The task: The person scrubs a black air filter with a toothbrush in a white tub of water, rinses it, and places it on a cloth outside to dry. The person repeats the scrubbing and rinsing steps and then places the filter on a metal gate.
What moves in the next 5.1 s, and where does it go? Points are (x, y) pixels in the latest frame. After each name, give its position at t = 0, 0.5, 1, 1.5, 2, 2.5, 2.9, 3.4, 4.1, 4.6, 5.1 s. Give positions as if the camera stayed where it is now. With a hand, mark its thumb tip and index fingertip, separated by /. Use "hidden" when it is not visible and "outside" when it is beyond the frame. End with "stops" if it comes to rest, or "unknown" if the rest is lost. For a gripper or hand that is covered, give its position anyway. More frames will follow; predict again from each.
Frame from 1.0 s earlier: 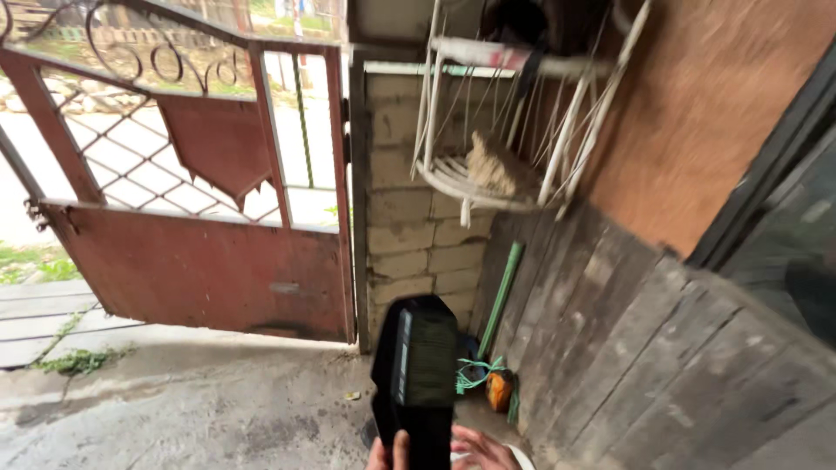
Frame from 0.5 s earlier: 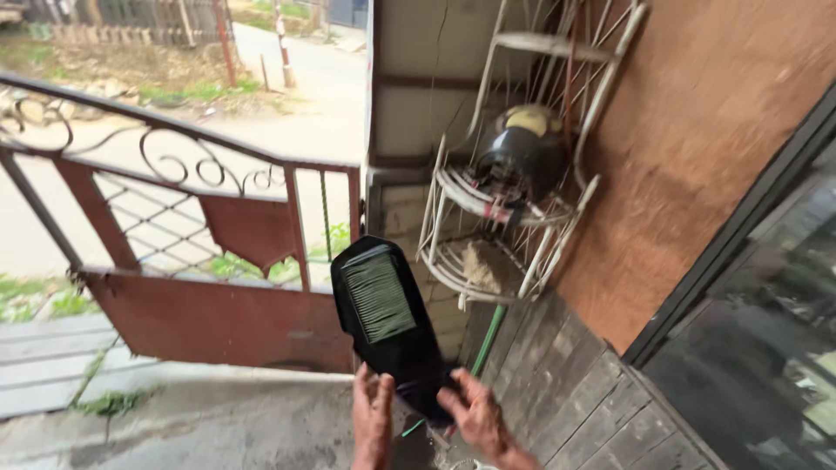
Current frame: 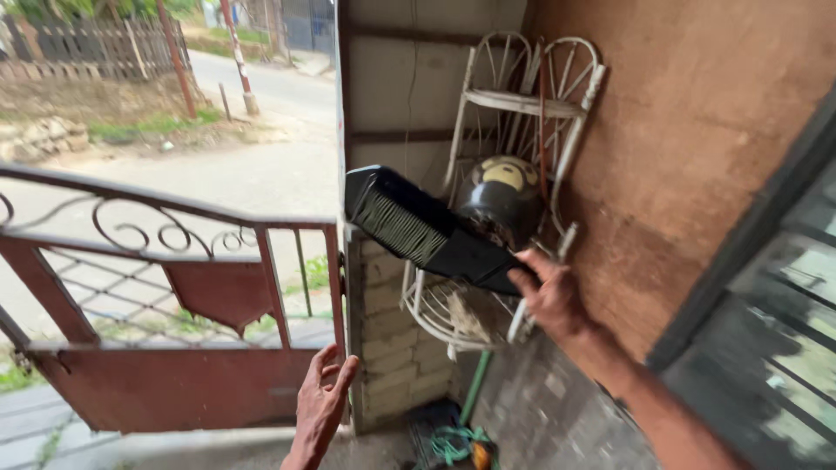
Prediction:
black air filter: (438, 239) (432, 234) (394, 309) (268, 309) outside outside outside outside outside outside outside
left hand: (354, 360)/(333, 345) (335, 298)/(318, 286) (312, 311)/(314, 299) (152, 336)/(154, 327) outside outside outside outside outside outside outside
right hand: (513, 273)/(517, 260) (497, 243)/(497, 231) (454, 311)/(454, 299) (317, 291)/(317, 280) (53, 327)/(53, 314) outside outside outside outside outside outside

